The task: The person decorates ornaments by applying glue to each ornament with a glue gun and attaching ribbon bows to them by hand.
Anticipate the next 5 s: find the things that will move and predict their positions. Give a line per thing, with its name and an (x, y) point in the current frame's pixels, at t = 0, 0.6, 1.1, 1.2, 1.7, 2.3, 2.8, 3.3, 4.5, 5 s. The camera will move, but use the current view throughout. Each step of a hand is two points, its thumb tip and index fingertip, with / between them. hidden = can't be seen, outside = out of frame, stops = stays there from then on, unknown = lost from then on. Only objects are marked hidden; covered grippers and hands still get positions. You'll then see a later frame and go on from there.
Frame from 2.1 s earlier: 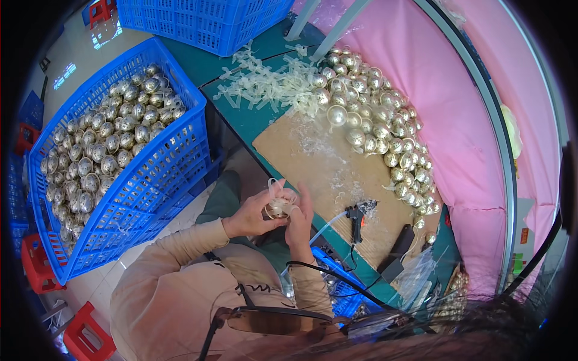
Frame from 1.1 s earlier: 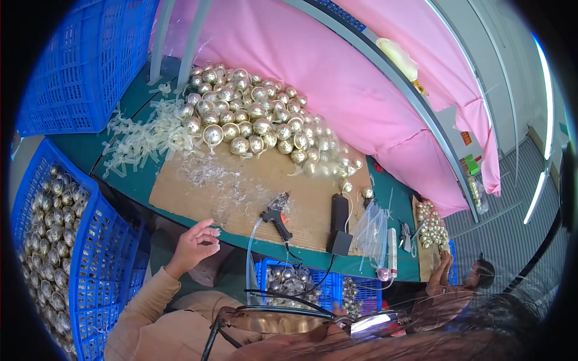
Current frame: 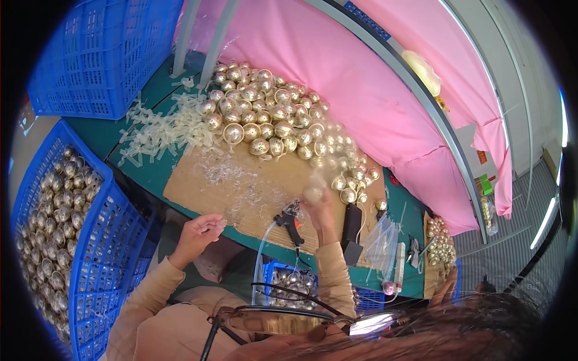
gold ball ornament: (313, 194) (261, 218) (243, 228) (242, 228) (235, 229) (228, 229) (228, 230) (231, 231) (221, 237) (220, 230)
black hot glue gun: (289, 220) (289, 220) (289, 220) (289, 220) (289, 220) (289, 220) (289, 220) (289, 220) (288, 216) (299, 204)
translucent glue stick: (261, 247) (261, 247) (261, 247) (261, 247) (261, 247) (261, 247) (261, 247) (261, 247) (260, 251) (335, 245)
left hand: (217, 230)/(218, 217) (230, 221)/(233, 197) (224, 224)/(235, 204) (222, 224)/(234, 207) (214, 224)/(222, 215) (205, 222)/(209, 206) (200, 222)/(203, 203) (222, 238)/(230, 207) (216, 219)/(229, 222) (214, 211)/(227, 218)
right hand: (309, 193)/(311, 181) (259, 226)/(260, 200) (243, 236)/(242, 212) (241, 237)/(241, 213) (225, 244)/(237, 213) (230, 238)/(235, 213) (232, 234)/(236, 214) (229, 237)/(240, 216) (287, 228)/(303, 216) (295, 209)/(296, 206)

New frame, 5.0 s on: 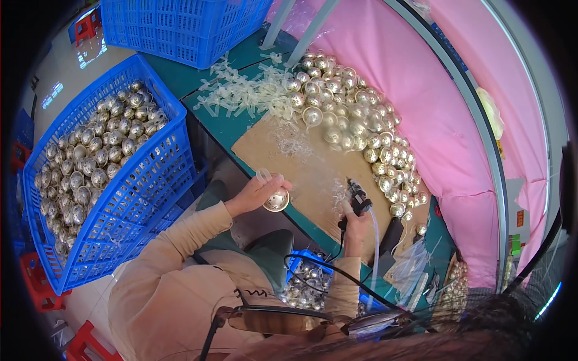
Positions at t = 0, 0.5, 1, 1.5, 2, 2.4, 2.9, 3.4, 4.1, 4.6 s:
gold ball ornament: (276, 199) (273, 197) (271, 198) (270, 199) (270, 200) (268, 197) (257, 190) (241, 184) (251, 190) (257, 196)
black hot glue gun: (358, 199) (312, 220) (303, 224) (302, 223) (303, 226) (318, 226) (348, 210) stops
translucent glue stick: (376, 248) (363, 258) (346, 268) (343, 270) (344, 271) (349, 266) (309, 226) (309, 212) stops
left hand: (278, 179)/(287, 189) (277, 176)/(285, 187) (277, 180)/(284, 189) (275, 181)/(283, 190) (275, 184)/(282, 192) (272, 180)/(280, 188) (259, 171)/(268, 180) (241, 165)/(252, 173) (259, 171)/(269, 166) (256, 173)/(271, 177)
right hand: (350, 203)/(351, 201) (306, 228)/(306, 226) (291, 231)/(295, 224) (290, 231)/(293, 223) (290, 234)/(293, 224) (308, 229)/(313, 219) (342, 218)/(355, 219) (295, 136)/(303, 133) (283, 176)/(281, 178) (279, 180)/(278, 174)

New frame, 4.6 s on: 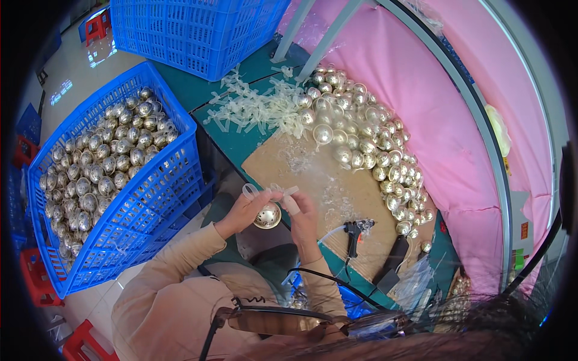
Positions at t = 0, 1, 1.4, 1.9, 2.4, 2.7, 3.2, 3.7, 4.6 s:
gold ball ornament: (266, 215) (268, 224) (266, 225) (266, 228) (262, 228) (261, 227) (270, 227) (274, 231) hidden
sheer cream ribbon bow: (284, 192) (275, 217) (273, 217) (272, 221) (261, 221) (259, 220) (270, 219) (273, 222) hidden
left hand: (266, 192)/(281, 196) (274, 204)/(282, 209) (273, 204)/(282, 210) (272, 213)/(281, 215) (264, 240)/(279, 213) (261, 239)/(280, 205) (267, 232)/(277, 199) (267, 227)/(279, 199) (281, 221)/(284, 226)
right hand: (288, 199)/(288, 193) (278, 222)/(278, 216) (275, 221)/(275, 216) (272, 224)/(274, 215) (268, 226)/(281, 198) (276, 218)/(283, 198) (258, 233)/(276, 205) (263, 234)/(285, 211) (390, 260)/(403, 257)

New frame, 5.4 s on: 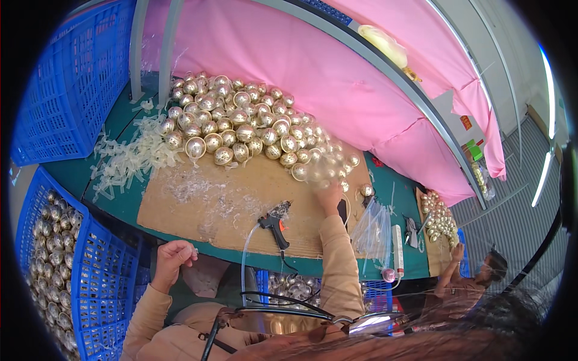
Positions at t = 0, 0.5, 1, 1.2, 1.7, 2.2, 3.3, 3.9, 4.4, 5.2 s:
gold ball ornament: (320, 179) (237, 227) (215, 242) (214, 243) (207, 245) (209, 253) (203, 256) (200, 258) (198, 262) (195, 268)
left hand: (188, 249)/(191, 248) (224, 238)/(225, 219) (205, 246)/(211, 233) (204, 249)/(208, 232) (194, 241)/(196, 227) (205, 255)/(208, 240) (193, 258)/(198, 231) (189, 251)/(199, 242) (194, 254)/(202, 246) (174, 247)/(186, 229)
right hand: (315, 189)/(333, 177) (236, 237)/(241, 210) (215, 251)/(213, 224) (211, 254)/(211, 226) (210, 260)/(207, 227) (209, 264)/(202, 234) (210, 270)/(203, 239) (211, 271)/(199, 242) (205, 274)/(197, 243) (200, 270)/(197, 249)

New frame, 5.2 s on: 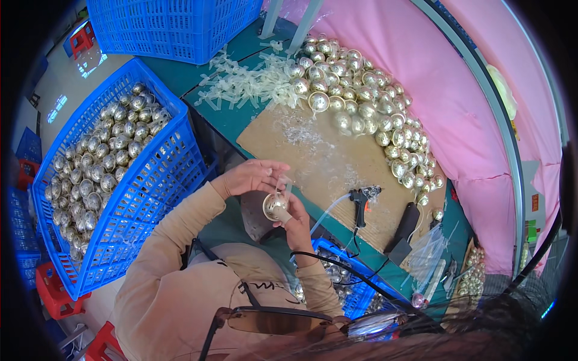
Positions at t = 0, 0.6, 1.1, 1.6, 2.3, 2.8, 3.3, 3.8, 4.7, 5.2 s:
gold ball ornament: (275, 207) (277, 201) (275, 203) (269, 207) (266, 206) (266, 208) (263, 200) (268, 196) (274, 189) (286, 224)
black hot glue gun: (361, 199) (361, 199) (361, 199) (361, 199) (361, 199) (361, 199) (364, 198) (373, 204) (310, 214) (307, 188)
translucent glue stick: (327, 211) (327, 211) (327, 211) (327, 211) (327, 211) (327, 211) (322, 217) (348, 232) (350, 265) (340, 241)
left hand: (270, 178)/(286, 168) (280, 223)/(293, 192) (275, 223)/(282, 176) (276, 198)/(287, 199) (275, 191)/(281, 201) (274, 190)/(280, 200) (271, 183)/(275, 194) (275, 177)/(279, 190) (278, 171)/(284, 181) (300, 212)/(302, 223)
right hand: (278, 211)/(283, 191) (277, 206)/(279, 187) (278, 205)/(280, 186) (270, 210)/(267, 193) (272, 209)/(270, 190) (266, 212)/(269, 191) (355, 212)/(369, 207) (370, 206)/(370, 207) (298, 222)/(302, 212) (306, 200)/(302, 194)

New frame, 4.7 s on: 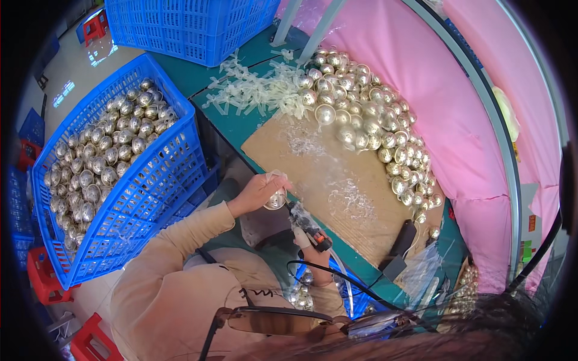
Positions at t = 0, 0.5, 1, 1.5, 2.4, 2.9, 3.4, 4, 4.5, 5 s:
gold ball ornament: (275, 198) (284, 234) (284, 250) (274, 257) (266, 269) (267, 266) (276, 264) (266, 279) (261, 274) (274, 230)
black hot glue gun: (309, 226) (309, 200) (304, 216) (291, 220) (282, 229) (282, 225) (291, 224) (282, 237) (306, 234) (312, 224)
translucent glue stick: (346, 278) (337, 254) (335, 271) (339, 277) (345, 288) (347, 281) (315, 265) (334, 282) hidden hidden
left hand: (281, 180)/(285, 191) (299, 222)/(300, 233) (299, 232)/(300, 245) (289, 238)/(287, 252) (282, 251)/(281, 265) (283, 249)/(281, 262) (292, 242)/(289, 257) (284, 260)/(280, 273) (276, 251)/(276, 268) (273, 199)/(281, 218)
right hand: (297, 233)/(301, 223) (306, 211)/(302, 205) (305, 225)/(300, 217) (324, 254)/(320, 253) (302, 272)/(304, 272) (303, 271)/(304, 267) (315, 268)/(324, 259) (291, 247)/(287, 245) (330, 236)/(312, 231) (298, 229)/(306, 220)

